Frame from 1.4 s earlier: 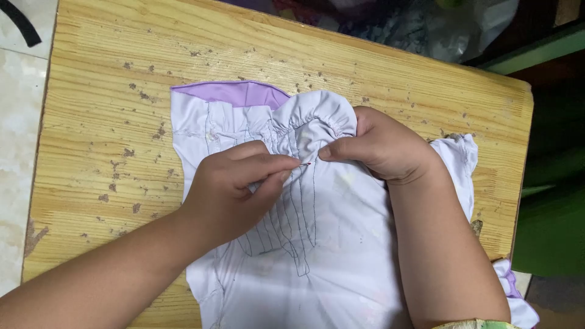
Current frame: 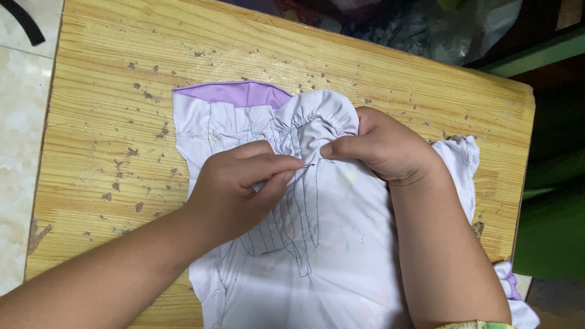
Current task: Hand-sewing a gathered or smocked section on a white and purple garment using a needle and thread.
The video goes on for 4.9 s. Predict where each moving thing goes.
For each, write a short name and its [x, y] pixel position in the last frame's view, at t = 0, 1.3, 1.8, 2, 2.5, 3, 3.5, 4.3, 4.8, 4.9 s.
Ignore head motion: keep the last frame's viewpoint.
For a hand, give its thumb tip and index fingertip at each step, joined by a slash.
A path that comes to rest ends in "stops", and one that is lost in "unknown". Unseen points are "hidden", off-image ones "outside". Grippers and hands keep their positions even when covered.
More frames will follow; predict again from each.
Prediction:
white-handled seam ripper: [283, 175] [288, 179] [271, 160] [285, 181] [282, 177] [290, 187] [284, 177] [273, 155] [285, 180] [284, 180]
left hand: [287, 176]/[302, 168] [293, 180]/[307, 176] [282, 165]/[297, 152] [289, 182]/[304, 176] [285, 178]/[301, 170] [293, 191]/[309, 185] [286, 180]/[301, 171] [281, 161]/[297, 151] [285, 184]/[302, 175] [284, 182]/[302, 175]
right hand: [333, 153]/[320, 147] [332, 155]/[318, 147] [334, 184]/[311, 162] [334, 164]/[322, 151] [334, 163]/[320, 149] [332, 161]/[320, 149] [334, 159]/[321, 146] [337, 177]/[314, 153] [335, 162]/[319, 150] [335, 161]/[323, 152]

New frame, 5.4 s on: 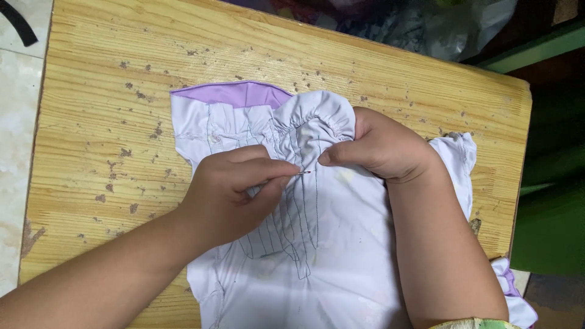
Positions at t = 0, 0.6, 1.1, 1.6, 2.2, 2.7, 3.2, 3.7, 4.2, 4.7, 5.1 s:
left hand: [280, 182]/[298, 174] [281, 183]/[298, 175] [282, 182]/[298, 175] [282, 182]/[298, 175] [282, 186]/[298, 178] [282, 183]/[297, 177] [282, 185]/[298, 177] [283, 183]/[299, 177] [285, 194]/[301, 188] [288, 190]/[303, 185] [286, 190]/[297, 183]
right hand: [331, 160]/[318, 151] [330, 156]/[317, 146] [331, 156]/[318, 146] [330, 157]/[319, 146] [329, 156]/[314, 146] [330, 156]/[316, 145] [329, 155]/[314, 144] [329, 154]/[314, 145] [328, 152]/[320, 148] stops

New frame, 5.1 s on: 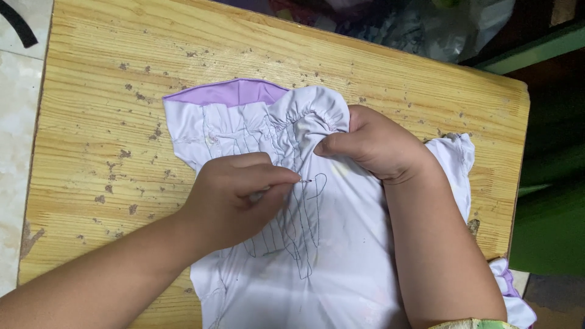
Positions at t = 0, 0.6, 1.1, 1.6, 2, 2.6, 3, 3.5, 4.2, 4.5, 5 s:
white-handled seam ripper: [280, 187] [281, 187] [287, 195] [281, 188] [280, 186] [280, 185] [280, 185] [277, 185] [280, 184] [289, 208] [270, 176]
left hand: [285, 190]/[296, 183] [284, 189]/[298, 183] [292, 202]/[308, 197] [283, 191]/[300, 184] [282, 188]/[297, 184] [283, 186]/[297, 181] [283, 186]/[297, 181] [281, 186]/[294, 182] [284, 186]/[298, 180] [286, 214]/[307, 210] [279, 182]/[292, 173]

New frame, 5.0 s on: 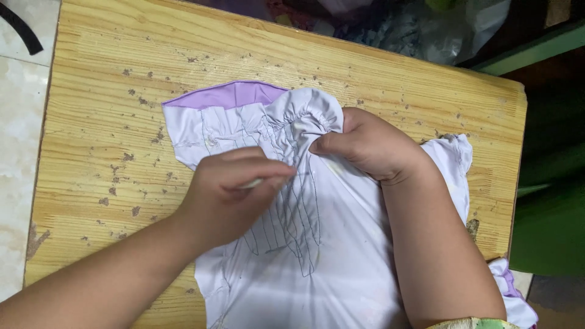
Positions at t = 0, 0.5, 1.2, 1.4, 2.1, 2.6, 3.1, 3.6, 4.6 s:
white-handled seam ripper: [271, 178] [279, 189] [280, 190] [279, 189] [290, 196] [275, 187] [282, 192] [258, 156] [283, 194]
left hand: [279, 183]/[292, 175] [283, 190]/[296, 186] [285, 192]/[297, 187] [283, 190]/[296, 188] [293, 200]/[311, 195] [280, 190]/[297, 182] [283, 194]/[296, 188] [265, 152]/[276, 143] [284, 194]/[297, 190]

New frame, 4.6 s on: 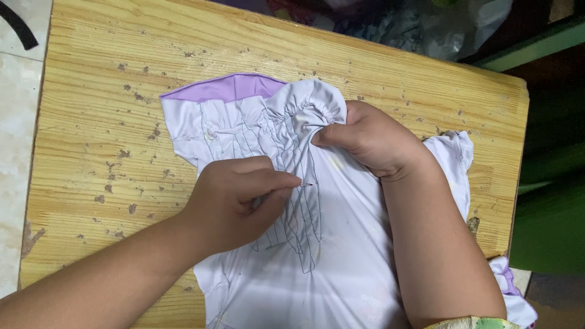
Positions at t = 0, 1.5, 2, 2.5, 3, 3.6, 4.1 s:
white-handled seam ripper: [282, 192] [294, 203] [283, 194] [284, 193] [283, 192] [275, 167] [285, 194]
left hand: [284, 192]/[297, 188] [297, 206]/[315, 199] [281, 196]/[300, 185] [284, 193]/[302, 188] [285, 192]/[301, 187] [282, 167]/[295, 156] [282, 194]/[301, 189]

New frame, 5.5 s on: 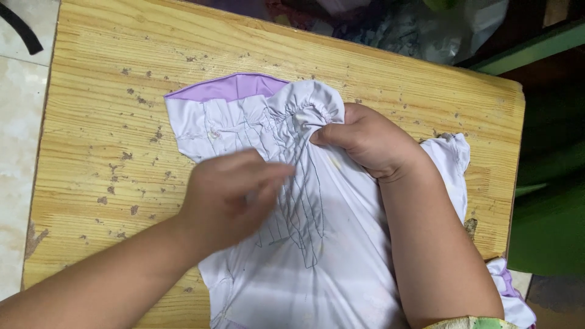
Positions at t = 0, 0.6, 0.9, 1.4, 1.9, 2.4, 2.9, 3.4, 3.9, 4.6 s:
white-handled seam ripper: [272, 183] [284, 196] [285, 195] [286, 195] [286, 194] [285, 193] [286, 193] [254, 148] [285, 198] [288, 195]
left hand: [276, 184]/[292, 174] [284, 197]/[303, 192] [285, 196]/[301, 191] [285, 197]/[303, 190] [285, 194]/[303, 189] [286, 195]/[301, 190] [288, 193]/[302, 189] [261, 146]/[269, 129] [285, 199]/[303, 192] [288, 196]/[307, 190]

